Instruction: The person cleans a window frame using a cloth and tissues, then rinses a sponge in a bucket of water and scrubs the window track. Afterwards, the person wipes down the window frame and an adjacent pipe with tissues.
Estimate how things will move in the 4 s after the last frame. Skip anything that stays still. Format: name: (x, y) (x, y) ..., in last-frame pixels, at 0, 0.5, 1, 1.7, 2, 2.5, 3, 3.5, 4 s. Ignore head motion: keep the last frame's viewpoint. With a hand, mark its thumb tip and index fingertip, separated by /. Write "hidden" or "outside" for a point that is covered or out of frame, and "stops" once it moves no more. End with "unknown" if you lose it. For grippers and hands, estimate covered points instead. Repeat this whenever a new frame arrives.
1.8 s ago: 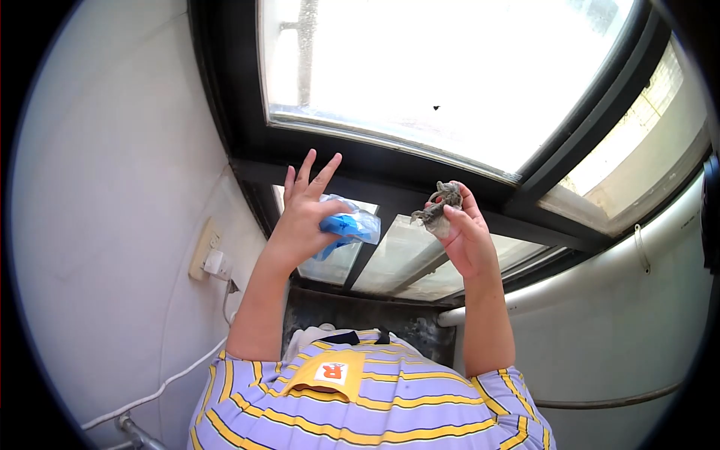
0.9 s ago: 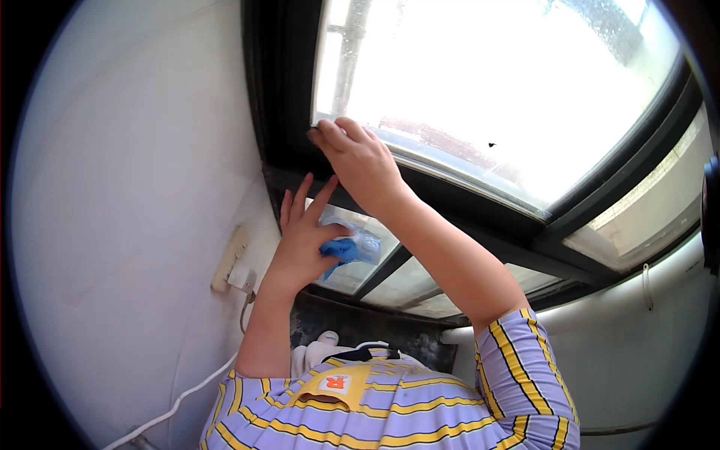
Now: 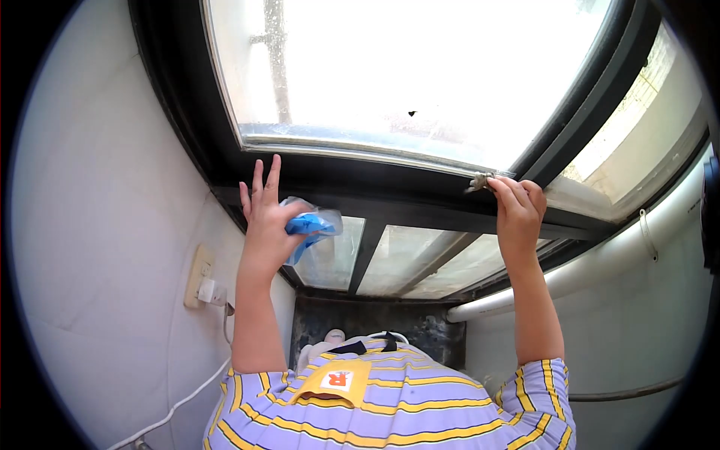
blue plastic tissue pack: (312, 227) (361, 224) (362, 226) (357, 223) (360, 224) (352, 222) (350, 220) (349, 223) (383, 263)
dirty gray crumpled tissue: (480, 182) (400, 108) (489, 165) (490, 175) (474, 173) (472, 172) (481, 173) (505, 180) (488, 205)
left hand: (313, 231)/(309, 216) (353, 230)/(360, 216) (357, 232)/(359, 220) (357, 229)/(353, 216) (357, 228)/(355, 216) (348, 222)/(343, 210) (349, 221)/(342, 208) (349, 223)/(344, 211) (379, 268)/(379, 256)
right hand: (500, 194)/(495, 181) (415, 131)/(396, 112) (505, 177)/(499, 168) (497, 190)/(494, 177) (484, 186)/(480, 172) (481, 188)/(480, 174) (488, 188)/(488, 174) (512, 193)/(514, 183) (500, 217)/(502, 209)

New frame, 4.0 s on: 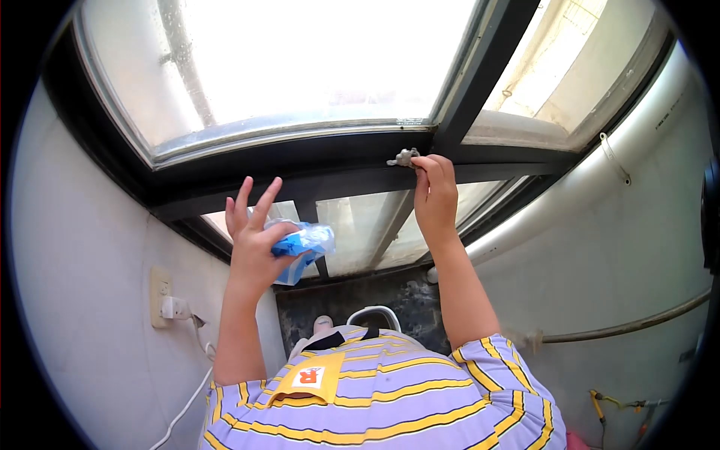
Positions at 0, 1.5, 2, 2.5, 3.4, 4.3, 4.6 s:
blue plastic tissue pack: (304, 244) (271, 244) (238, 258) (241, 259) (274, 246) (317, 238) (277, 232)
dirty gray crumpled tissue: (405, 159) (290, 183) (237, 112) (199, 164) (254, 190) (424, 158) (256, 161)
black-framed sliding window pane: (557, 67) (408, 18) (331, 3) (363, 19) (382, 47) stops
left hand: (303, 250)/(297, 239) (268, 253)/(263, 239) (238, 265)/(226, 253) (241, 267)/(231, 255) (274, 251)/(265, 239) (313, 249)/(310, 233) (269, 235)/(270, 222)
right hand: (423, 168)/(420, 160) (307, 191)/(294, 147) (263, 119)/(230, 93) (235, 166)/(199, 153) (282, 185)/(254, 182) (426, 168)/(426, 157) (277, 179)/(254, 162)

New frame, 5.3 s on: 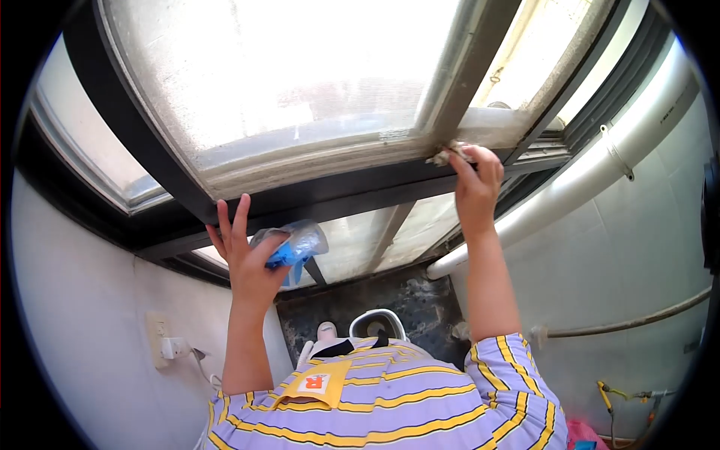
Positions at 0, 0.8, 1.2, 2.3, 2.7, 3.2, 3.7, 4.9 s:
blue plastic tissue pack: (295, 250) (406, 245) (404, 235) (403, 241) (401, 238) (390, 239) (374, 245) (361, 355)
dirty gray crumpled tissue: (449, 154) (540, 104) (509, 140) (479, 151) (503, 153) (510, 90) (446, 141) (415, 299)
left hand: (288, 253)/(285, 243) (396, 255)/(402, 241) (401, 243)/(399, 230) (400, 248)/(398, 234) (397, 244)/(395, 231) (388, 251)/(384, 234) (369, 256)/(366, 239) (361, 358)/(346, 352)
right hand: (455, 164)/(449, 153) (546, 118)/(546, 107) (517, 158)/(516, 146) (485, 162)/(488, 149) (500, 152)/(507, 149) (518, 93)/(520, 88) (448, 133)/(452, 129) (424, 287)/(420, 291)

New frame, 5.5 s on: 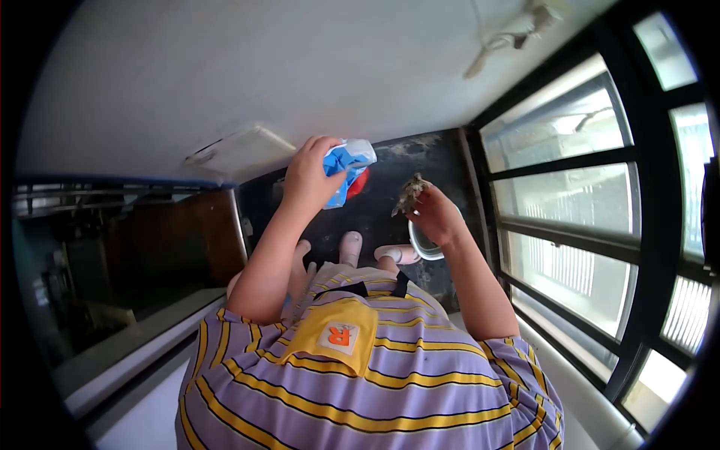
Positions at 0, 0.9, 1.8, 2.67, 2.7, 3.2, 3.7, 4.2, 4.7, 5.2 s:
blue plastic tissue pack: (347, 164) (383, 178) (427, 247) (508, 217) (517, 219) (605, 270) (655, 255) (684, 250) stops
white tissue: hidden hidden (468, 231) (573, 243) (571, 241) (607, 310) (662, 314) hidden hidden hidden
left hand: (345, 168)/(336, 145) (372, 195)/(356, 124) (404, 253)/(456, 204) (503, 200)/(525, 178) (513, 202)/(535, 182) (608, 262)/(622, 253) (660, 245)/(666, 247) (685, 247)/(692, 243) (683, 254)/(688, 238) (683, 253)/(688, 238)
right hand: (422, 183)/(413, 182) (400, 212)/(410, 194) (481, 230)/(480, 225) (621, 240)/(612, 217) (614, 230)/(604, 206) (628, 286)/(622, 287) (676, 346)/(675, 326) unknown

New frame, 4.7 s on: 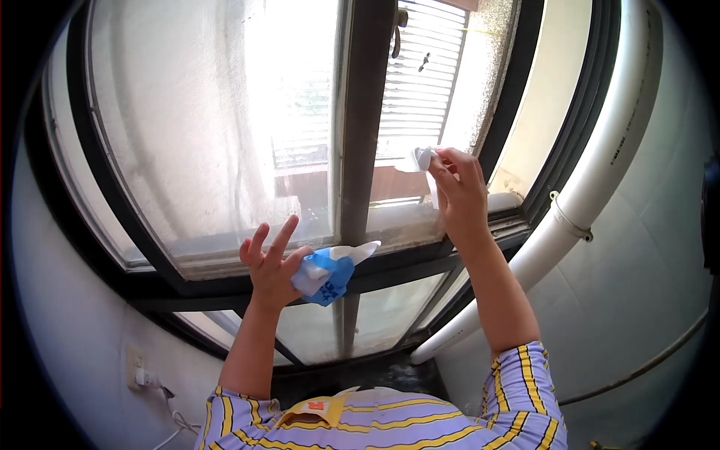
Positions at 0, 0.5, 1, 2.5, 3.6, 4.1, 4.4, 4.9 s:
blue plastic tissue pack: (324, 276) (324, 277) (323, 281) (263, 328) (215, 338) (245, 344) (298, 327) (302, 321)
white tissue: (421, 163) (411, 29) (378, 208) (313, 213) (115, 148) (211, 278) (341, 262) (427, 244)
black-framed sliding window pane: (287, 129) (287, 129) (287, 129) (287, 129) (287, 129) (287, 129) (287, 129) (327, 163)
left hand: (328, 265)/(308, 256) (325, 269)/(307, 259) (324, 271)/(309, 262) (265, 319)/(252, 312) (220, 333)/(204, 326) (244, 334)/(236, 327) (292, 315)/(287, 307) (299, 306)/(291, 303)
right hand: (425, 173)/(423, 158) (434, 47)/(419, 27) (368, 229)/(355, 216) (319, 223)/(306, 213) (123, 145)/(113, 139) (225, 289)/(210, 281) (355, 269)/(344, 261) (431, 247)/(428, 240)

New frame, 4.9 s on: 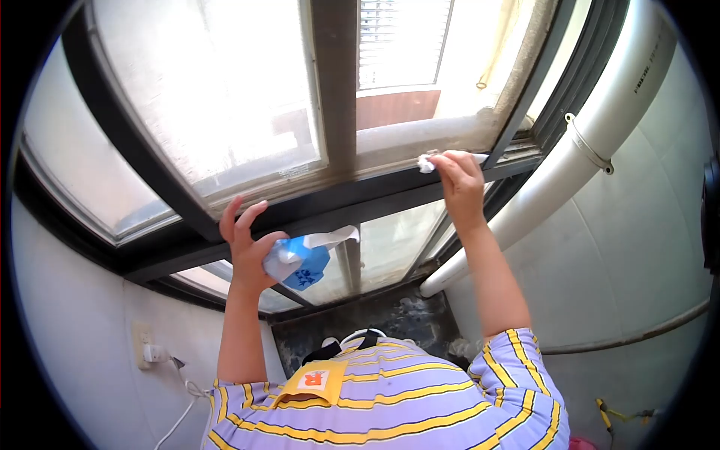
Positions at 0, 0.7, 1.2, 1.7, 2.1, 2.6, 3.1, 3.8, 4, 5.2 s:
blue plastic tissue pack: (297, 261) (252, 274) (254, 270) (253, 270) (352, 255) (371, 235) (369, 238) (380, 242) (379, 235) (414, 227)
white tissue: (433, 162) (220, 215) (378, 191) (414, 190) (441, 50) (453, 90) (435, 163) (436, 163) (429, 199) (404, 160)
black-framed sliding window pane: (309, 79) (225, 113) (229, 121) (242, 103) (241, 70) (241, 70) (241, 70) (241, 70) (241, 70) (182, 65)
left hand: (292, 244)/(282, 242) (245, 256)/(240, 246) (243, 255)/(240, 248) (239, 252)/(237, 250) (337, 245)/(345, 233) (356, 229)/(365, 216) (354, 232)/(361, 221) (368, 239)/(370, 231) (368, 235)/(376, 219) (400, 223)/(408, 209)
right hand: (438, 166)/(434, 157) (226, 235)/(208, 223) (389, 198)/(374, 185) (423, 197)/(412, 189) (461, 63)/(452, 46) (475, 100)/(466, 80) (454, 167)/(440, 160) (451, 166)/(438, 160) (435, 200)/(422, 196) (410, 170)/(403, 166)

